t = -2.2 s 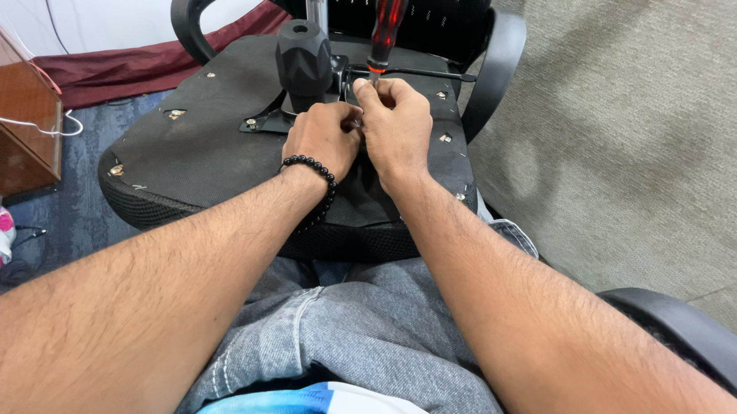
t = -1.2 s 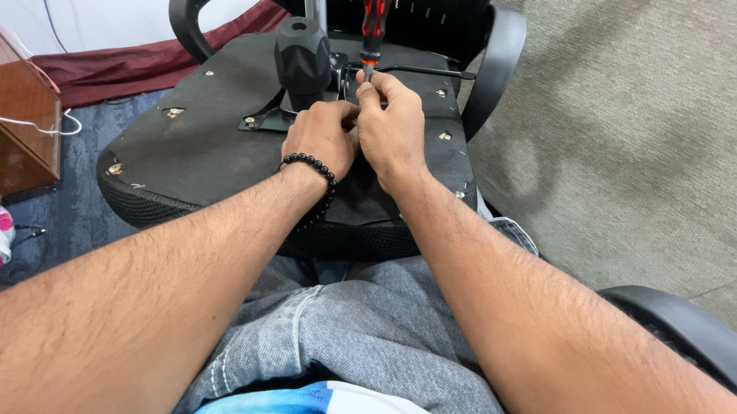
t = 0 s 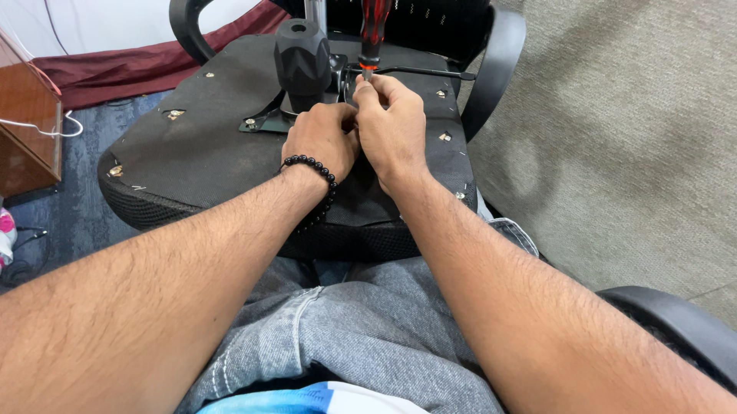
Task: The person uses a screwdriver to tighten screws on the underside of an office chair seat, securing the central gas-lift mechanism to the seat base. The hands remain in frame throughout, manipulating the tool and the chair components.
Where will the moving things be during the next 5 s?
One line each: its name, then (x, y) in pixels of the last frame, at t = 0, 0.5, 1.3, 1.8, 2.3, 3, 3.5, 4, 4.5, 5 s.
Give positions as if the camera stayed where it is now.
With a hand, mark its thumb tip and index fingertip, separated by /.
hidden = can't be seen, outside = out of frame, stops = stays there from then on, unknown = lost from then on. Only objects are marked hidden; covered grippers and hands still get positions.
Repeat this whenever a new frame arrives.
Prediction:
right hand: (359, 83)/(352, 86) (364, 79)/(364, 76) (364, 88)/(355, 81) (354, 85)/(364, 96) (360, 84)/(355, 88) (372, 86)/(363, 76) (355, 86)/(364, 83) (357, 91)/(360, 91) (356, 91)/(372, 81) (363, 85)/(358, 91)

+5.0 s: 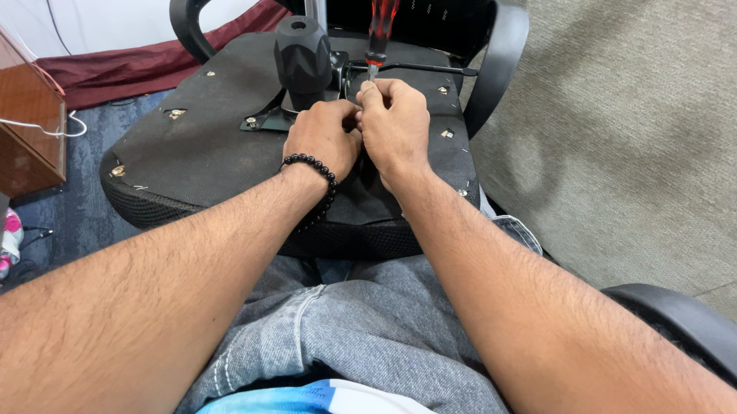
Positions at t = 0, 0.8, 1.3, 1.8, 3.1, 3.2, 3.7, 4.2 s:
red and black screwdriver: (377, 51) (372, 53) (364, 54) (365, 53) (351, 52) stops
right hand: (364, 85)/(358, 91) (365, 82)/(359, 86) (356, 85)/(360, 89) stops

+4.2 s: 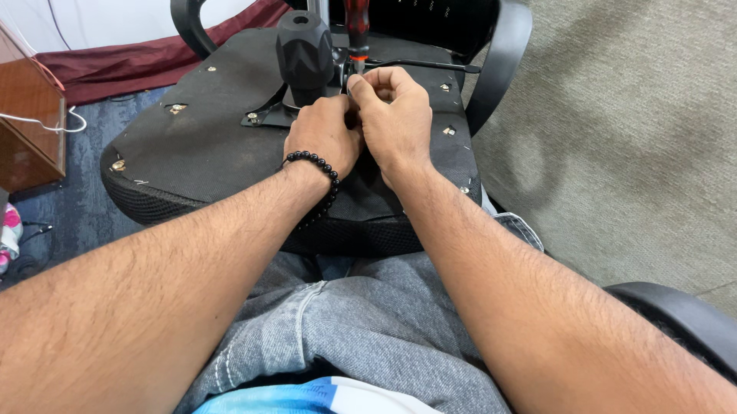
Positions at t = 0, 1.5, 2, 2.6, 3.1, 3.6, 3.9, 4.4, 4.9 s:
red and black screwdriver: (358, 46) (372, 44) (381, 47) (379, 47) (370, 49) (364, 44) (360, 41) (369, 42) (375, 47)
right hand: (354, 80)/(357, 86) (365, 76)/(360, 81) (371, 74)/(367, 78) (369, 78)/(368, 80) (360, 80)/(365, 84) stops

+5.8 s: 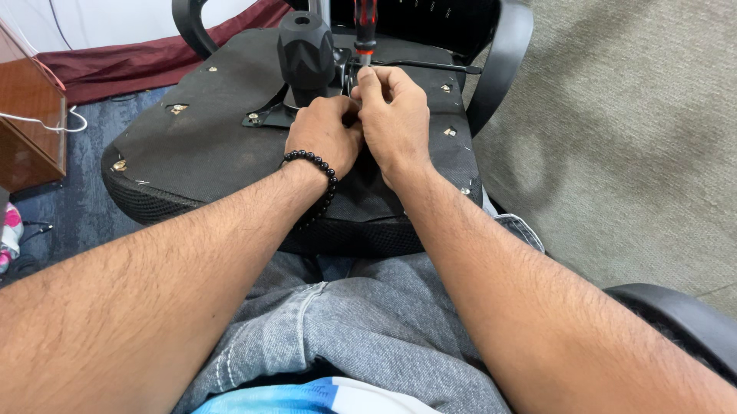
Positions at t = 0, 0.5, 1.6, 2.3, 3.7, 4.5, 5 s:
red and black screwdriver: (365, 43) (372, 41) (387, 46) (375, 44) (380, 43) (368, 43) (371, 42)
right hand: (363, 73)/(357, 82) (370, 72)/(359, 79) (367, 75)/(380, 80) (363, 76)/(371, 81) (367, 75)/(375, 81) (361, 75)/(368, 77) (360, 70)/(367, 73)

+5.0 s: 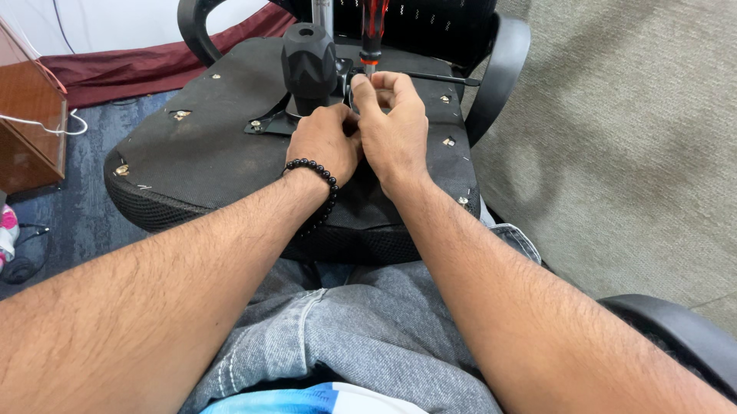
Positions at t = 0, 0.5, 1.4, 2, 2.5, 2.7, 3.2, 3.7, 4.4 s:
red and black screwdriver: (371, 51) (362, 50) (353, 54) (370, 53) (381, 58) (392, 60) (379, 53) (387, 53) (376, 56)
right hand: (360, 78)/(367, 81) (365, 77)/(360, 87) (357, 84)/(352, 92) (368, 82)/(363, 84) (364, 91)/(373, 100) (366, 88)/(366, 86) (365, 89)/(369, 90) (377, 93)/(367, 83) (364, 91)/(354, 88)

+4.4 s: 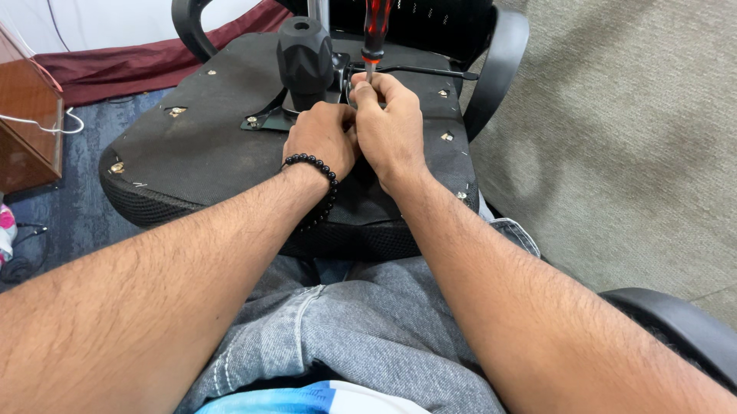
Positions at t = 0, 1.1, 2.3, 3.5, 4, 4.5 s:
red and black screwdriver: (373, 49) (354, 47) (377, 50) (368, 51) (376, 52) (376, 51)

